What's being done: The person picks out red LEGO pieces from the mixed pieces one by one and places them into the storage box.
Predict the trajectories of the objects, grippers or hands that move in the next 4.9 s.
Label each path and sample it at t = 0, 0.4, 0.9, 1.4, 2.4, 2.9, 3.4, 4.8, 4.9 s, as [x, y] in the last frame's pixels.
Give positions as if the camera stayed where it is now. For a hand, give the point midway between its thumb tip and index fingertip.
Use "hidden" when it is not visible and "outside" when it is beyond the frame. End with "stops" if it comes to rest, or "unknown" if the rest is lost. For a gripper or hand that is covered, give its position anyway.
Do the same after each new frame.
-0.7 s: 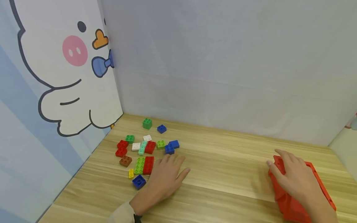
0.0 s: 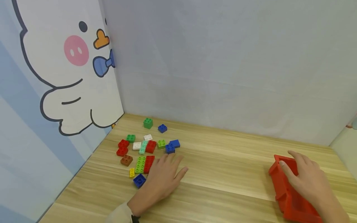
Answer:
left hand: [183, 159] [178, 159] [174, 159] [169, 160] [163, 160] [161, 158] [159, 155] [155, 159] [156, 160]
right hand: [276, 154] [281, 155] [285, 156] [289, 158] [295, 160] stops

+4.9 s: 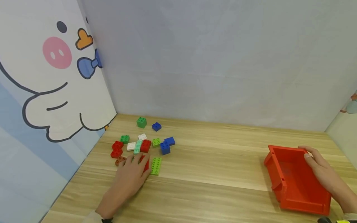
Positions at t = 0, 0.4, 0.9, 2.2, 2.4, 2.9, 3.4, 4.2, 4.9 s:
long red LEGO brick: [146, 164] [146, 164] [148, 163] [150, 157] [148, 156] [153, 157] [158, 156] [168, 160] [180, 163]
left hand: [151, 159] [152, 159] [152, 158] [150, 150] [149, 150] [151, 149] [155, 148] [169, 153] [179, 157]

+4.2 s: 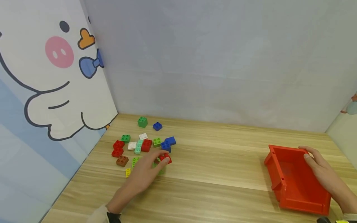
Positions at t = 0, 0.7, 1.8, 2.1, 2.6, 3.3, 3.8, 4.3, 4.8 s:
long red LEGO brick: [165, 159] [177, 162] [198, 170] [202, 174] [210, 178] [221, 180] [241, 181] [249, 182] [258, 182]
left hand: [168, 153] [179, 156] [199, 165] [203, 168] [210, 172] [222, 175] [241, 176] [249, 177] [258, 179]

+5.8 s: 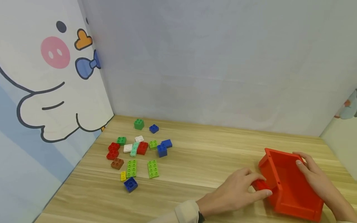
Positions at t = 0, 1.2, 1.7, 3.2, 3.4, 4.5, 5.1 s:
long red LEGO brick: [261, 186] [273, 180] [278, 178] [288, 181] [288, 182] [292, 191] [295, 194]
left hand: [261, 183] [270, 177] [276, 174] [285, 178] [285, 179] [285, 190] [287, 190]

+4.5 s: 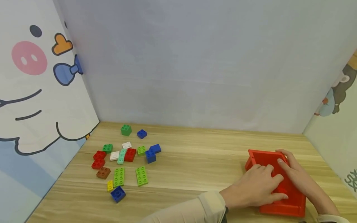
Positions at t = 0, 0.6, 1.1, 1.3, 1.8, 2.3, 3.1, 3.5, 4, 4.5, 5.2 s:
long red LEGO brick: [279, 188] [282, 190] hidden hidden hidden hidden hidden hidden hidden [265, 189] [265, 189]
left hand: [272, 188] [274, 188] [274, 187] [274, 187] [271, 187] [269, 187] [272, 185] [273, 181] [270, 182] [256, 178] [220, 172]

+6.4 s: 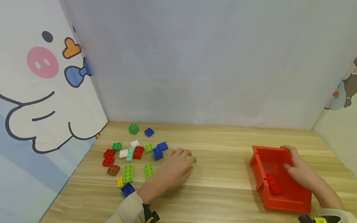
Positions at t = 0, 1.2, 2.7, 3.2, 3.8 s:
left hand: [192, 162] [176, 157] [156, 150] [150, 151] [147, 150]

